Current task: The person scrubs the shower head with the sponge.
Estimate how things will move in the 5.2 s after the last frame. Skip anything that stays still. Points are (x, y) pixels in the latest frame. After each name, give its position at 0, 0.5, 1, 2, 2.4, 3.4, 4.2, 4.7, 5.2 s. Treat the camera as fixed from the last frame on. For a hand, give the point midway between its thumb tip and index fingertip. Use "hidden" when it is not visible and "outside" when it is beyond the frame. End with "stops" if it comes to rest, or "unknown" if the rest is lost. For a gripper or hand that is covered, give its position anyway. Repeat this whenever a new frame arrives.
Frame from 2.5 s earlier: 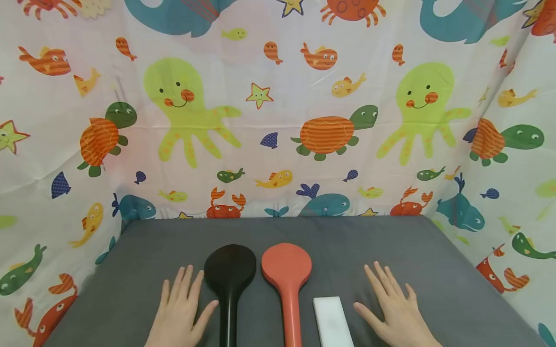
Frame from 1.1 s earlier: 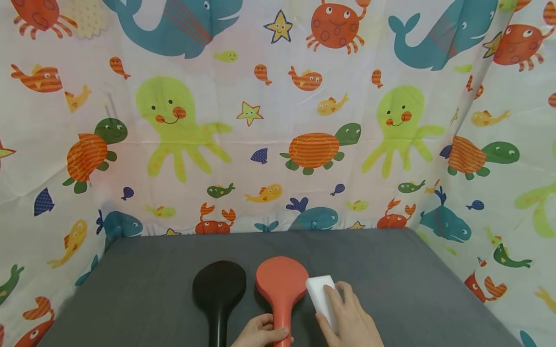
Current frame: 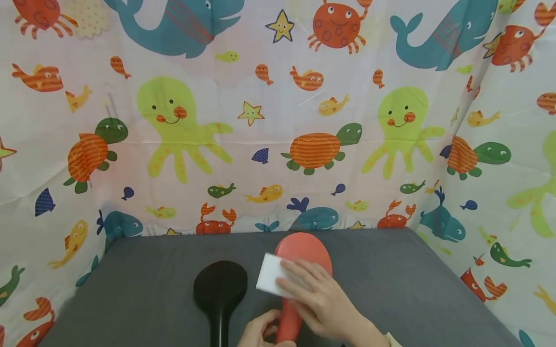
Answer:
coral red shower head: (300, 275) (300, 270) (298, 288) (292, 268) (287, 275) (289, 269) (289, 277) (285, 265) (296, 278)
white sponge: (278, 276) (278, 280) (311, 244) (290, 297) (308, 263) (289, 301) (311, 256) (299, 279) (340, 232)
left hand: (296, 323) (295, 322) (297, 323) (290, 309) (291, 310) (289, 310) (289, 314) (284, 311) (288, 315)
right hand: (286, 287) (289, 287) (311, 254) (304, 300) (314, 277) (304, 301) (318, 269) (313, 287) (347, 239)

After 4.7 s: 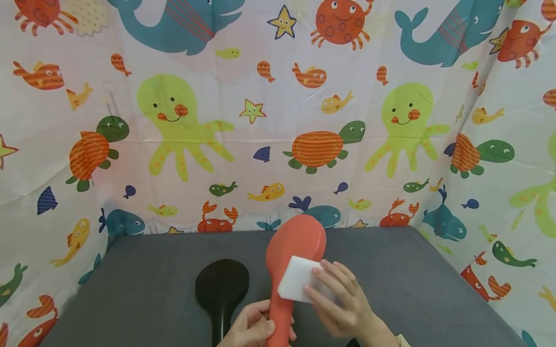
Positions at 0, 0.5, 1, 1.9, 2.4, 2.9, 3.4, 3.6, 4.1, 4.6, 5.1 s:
coral red shower head: (287, 265) (298, 278) (306, 285) (293, 284) (295, 279) (291, 278) (285, 280) (287, 278) (285, 284) (301, 269) (301, 274)
white sponge: (301, 280) (342, 232) (337, 230) (315, 248) (339, 237) (328, 235) (312, 246) (318, 240) (301, 257) (289, 278) (345, 247)
left hand: (286, 311) (290, 316) (290, 314) (273, 302) (270, 298) (267, 297) (265, 298) (266, 298) (266, 300) (269, 300) (282, 300)
right hand: (315, 288) (350, 239) (349, 232) (326, 257) (340, 238) (328, 246) (311, 263) (315, 259) (306, 272) (303, 288) (347, 243)

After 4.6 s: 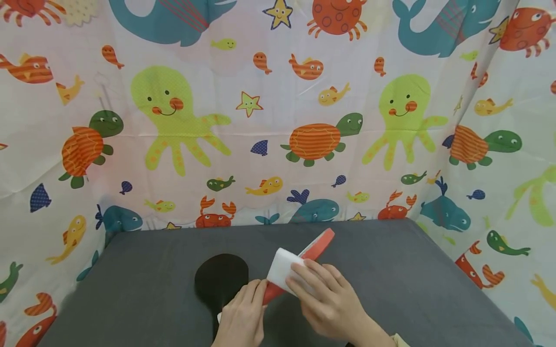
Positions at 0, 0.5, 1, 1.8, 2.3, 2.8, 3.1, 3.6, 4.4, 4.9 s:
coral red shower head: (300, 262) (300, 267) (296, 266) (297, 291) (289, 281) (294, 275) (296, 284) (294, 274) (294, 273) (284, 260)
white sponge: (288, 271) (344, 239) (339, 253) (296, 253) (298, 266) (322, 243) (292, 258) (325, 249) (324, 245) (287, 299)
left hand: (268, 293) (282, 293) (286, 287) (299, 321) (294, 309) (294, 307) (297, 311) (294, 306) (294, 303) (284, 291)
right hand: (303, 280) (345, 235) (343, 244) (303, 263) (302, 272) (318, 251) (299, 266) (322, 256) (321, 250) (293, 306)

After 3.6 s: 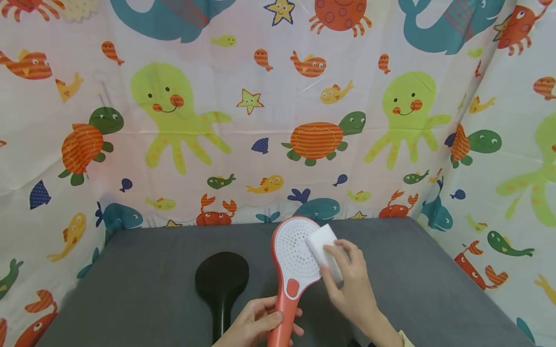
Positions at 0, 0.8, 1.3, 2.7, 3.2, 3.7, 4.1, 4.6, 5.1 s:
coral red shower head: (295, 275) (295, 273) (285, 260) (279, 260) (281, 251) (273, 261) (283, 266) (278, 265) (285, 269)
white sponge: (326, 250) (324, 246) (288, 300) (282, 323) (289, 281) (277, 339) (302, 276) (283, 322) (314, 259)
left hand: (294, 306) (295, 303) (285, 291) (279, 287) (283, 291) (277, 286) (284, 289) (279, 287) (285, 291)
right hand: (323, 256) (322, 250) (294, 307) (289, 332) (295, 298) outside (305, 286) (289, 327) (310, 277)

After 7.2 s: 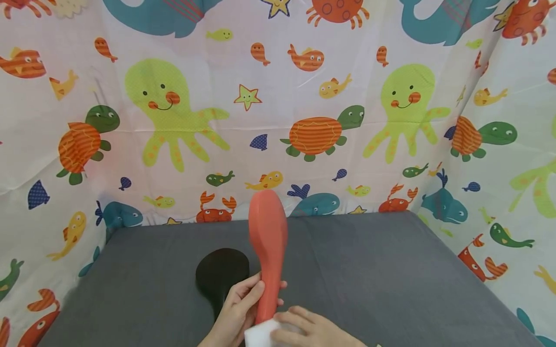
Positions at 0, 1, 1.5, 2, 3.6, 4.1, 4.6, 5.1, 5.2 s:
white sponge: (264, 335) (274, 301) (259, 340) (285, 260) hidden (276, 302) (291, 263) (277, 336) (281, 310)
right hand: outside (279, 312) outside (285, 282) unknown

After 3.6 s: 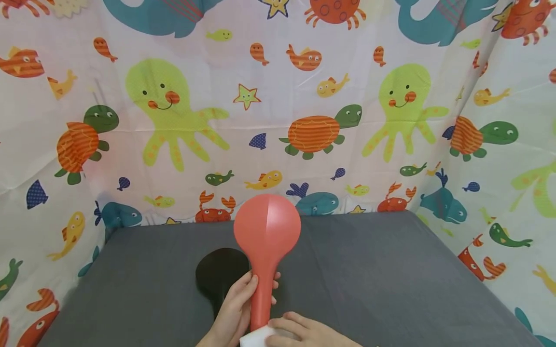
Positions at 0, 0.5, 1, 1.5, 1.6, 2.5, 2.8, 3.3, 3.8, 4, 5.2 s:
coral red shower head: (265, 258) (264, 257) (267, 260) (264, 258) (265, 258) (273, 266) (268, 265) (279, 273) (284, 281) stops
white sponge: hidden (278, 297) (292, 259) (279, 330) (283, 305) (303, 264) (291, 314) (328, 322) (327, 310) (325, 318) (324, 320)
left hand: (269, 272) (268, 275) (273, 280) (269, 277) (271, 278) (279, 282) (275, 275) (285, 278) (289, 290) (289, 292) (237, 284)

